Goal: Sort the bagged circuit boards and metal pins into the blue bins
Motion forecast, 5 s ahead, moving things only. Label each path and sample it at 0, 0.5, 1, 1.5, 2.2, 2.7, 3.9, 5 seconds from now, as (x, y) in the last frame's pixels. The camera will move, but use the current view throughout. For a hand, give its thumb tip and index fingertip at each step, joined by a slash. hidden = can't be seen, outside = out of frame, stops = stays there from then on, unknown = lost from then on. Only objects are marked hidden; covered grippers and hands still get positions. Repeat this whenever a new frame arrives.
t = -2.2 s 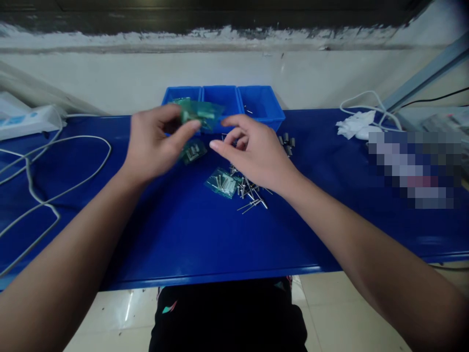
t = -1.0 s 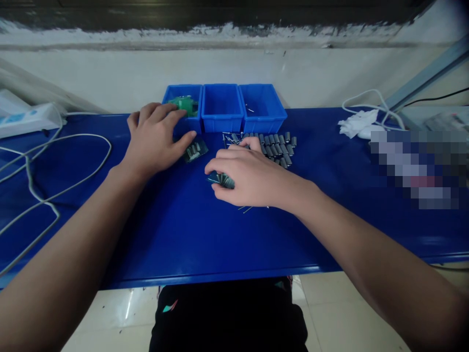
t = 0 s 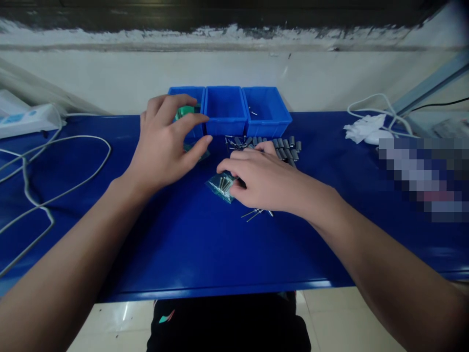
green bagged circuit board: (198, 152) (198, 152) (198, 152) (198, 152) (198, 152) (198, 152) (198, 152) (191, 133)
thin metal pin: hidden hidden hidden hidden (227, 138) (223, 132) (272, 108) hidden
left hand: (212, 142)/(208, 121) (214, 146)/(214, 124) (214, 146)/(215, 127) (223, 150)/(220, 153) (227, 151)/(220, 155) (220, 137)/(216, 146) (205, 147)/(201, 143) (192, 133)/(198, 120)
right hand: (236, 179)/(221, 179) (239, 182)/(222, 183) (235, 175)/(215, 178) (229, 162)/(215, 161) (227, 124)/(237, 119) (225, 128)/(231, 122) (287, 90)/(288, 103) (231, 139)/(233, 124)

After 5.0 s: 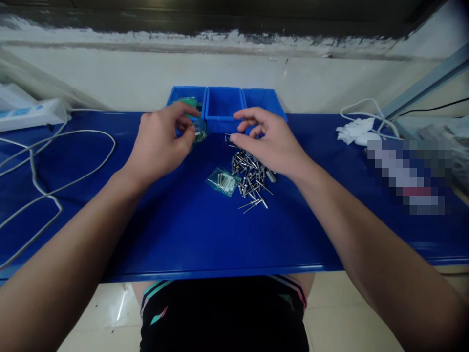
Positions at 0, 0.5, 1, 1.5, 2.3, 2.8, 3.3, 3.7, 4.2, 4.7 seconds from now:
green bagged circuit board: (195, 128) (221, 133) (215, 126) (188, 109) (184, 107) stops
green bagged circuit board: (223, 182) (223, 182) (223, 182) (223, 182) (224, 180) (223, 158) (220, 136) (222, 132) (220, 130) (219, 129)
left hand: (195, 129)/(201, 117) (217, 129)/(217, 116) (220, 129)/(212, 128) (189, 123)/(189, 104) (201, 129)/(188, 102) (220, 133)/(222, 137) (231, 145)/(221, 146) (230, 142)/(221, 140) (230, 145)/(223, 141) (232, 146)/(224, 141)
right hand: (231, 136)/(233, 122) (218, 144)/(230, 151) (217, 150)/(223, 149) (211, 196)/(204, 176) (217, 189)/(213, 182) (226, 152)/(217, 157) (225, 134)/(219, 124) (221, 138)/(229, 141) (221, 136)/(228, 143) (222, 132)/(233, 143)

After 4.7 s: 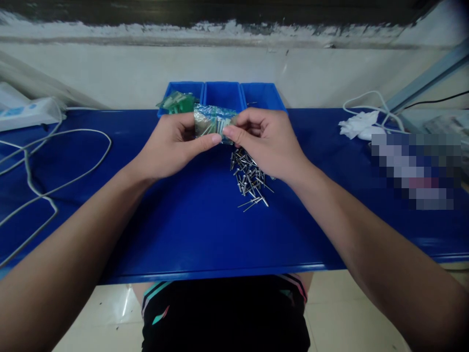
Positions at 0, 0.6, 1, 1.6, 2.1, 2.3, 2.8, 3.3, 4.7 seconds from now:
green bagged circuit board: (215, 123) (214, 123) (202, 105) (179, 102) stops
left hand: (230, 142)/(221, 137) (225, 144)/(214, 141) (215, 121)/(201, 133) (185, 110)/(173, 102) (195, 125)/(178, 95) (199, 126)/(191, 105) (203, 138)/(188, 101) (206, 126)/(205, 110) (214, 132)/(205, 143)
right hand: (219, 127)/(231, 139) (219, 134)/(229, 142) (222, 130)/(221, 133) (213, 182)/(208, 169) (213, 186)/(209, 174) (209, 189)/(202, 166) (211, 187)/(203, 171) (230, 167)/(218, 162) (232, 163)/(218, 157)

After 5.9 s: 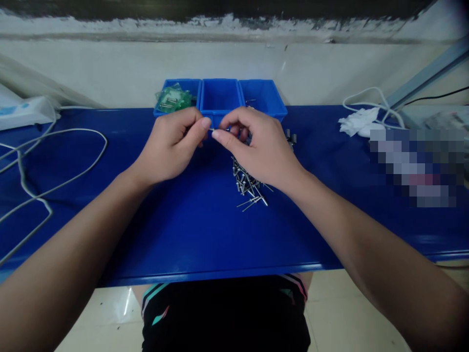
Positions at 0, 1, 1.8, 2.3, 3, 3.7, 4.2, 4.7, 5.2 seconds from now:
green bagged circuit board: (182, 148) (182, 148) (182, 148) (182, 148) (177, 143) (201, 128) (211, 114) (209, 106) (212, 105)
thin metal pin: (212, 129) (263, 100) (267, 107) (266, 104) (267, 96) hidden hidden hidden hidden
left hand: (213, 120)/(203, 141) (220, 161)/(219, 148) (197, 147)/(188, 135) (191, 145)/(189, 140) (187, 150)/(182, 134) (209, 135)/(218, 115) (220, 129)/(212, 113) (211, 129)/(206, 132) (217, 129)/(214, 131)
right hand: (214, 132)/(220, 132) (273, 89)/(274, 107) (264, 90)/(271, 110) (263, 91)/(270, 110) (266, 96)/(271, 107) (219, 133)/(221, 129) (226, 123)/(227, 129) (221, 129)/(221, 136) (219, 129)/(218, 130)

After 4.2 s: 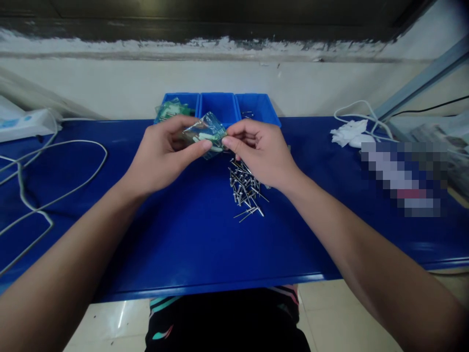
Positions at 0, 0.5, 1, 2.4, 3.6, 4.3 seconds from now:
green bagged circuit board: (207, 134) (206, 116) (207, 110) (179, 100) (181, 96) (181, 96)
left hand: (216, 145)/(209, 129) (208, 144)/(203, 146) (213, 144)/(211, 145) (181, 126)/(179, 109) (191, 142)/(184, 120) (193, 140)/(182, 116)
right hand: (222, 139)/(223, 144) (217, 144)/(217, 151) (215, 145)/(215, 145) (220, 158)/(216, 152) (221, 157)/(217, 152) (234, 148)/(238, 124)

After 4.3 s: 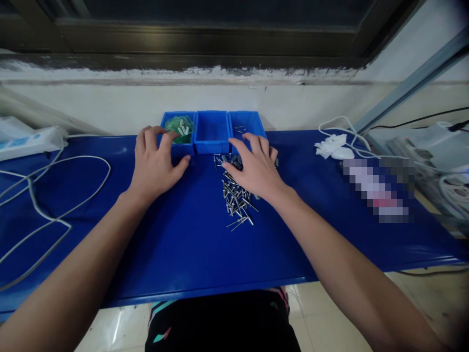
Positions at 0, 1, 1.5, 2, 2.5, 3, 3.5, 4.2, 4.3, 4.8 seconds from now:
left hand: (190, 157)/(180, 135) (206, 166)/(199, 143) (204, 167)/(200, 144) (205, 164)/(206, 151) (213, 174)/(219, 171) (214, 177)/(222, 167) (215, 177)/(218, 174) (214, 174)/(212, 168) (213, 174)/(209, 170) (216, 175)/(212, 173)
right hand: (227, 164)/(230, 141) (227, 162)/(226, 142) (226, 165)/(226, 144) (212, 189)/(212, 181) (209, 188)/(210, 184) (222, 179)/(220, 172) (221, 180)/(219, 179) (224, 168)/(216, 166) (223, 162)/(215, 161) (218, 154)/(213, 153)

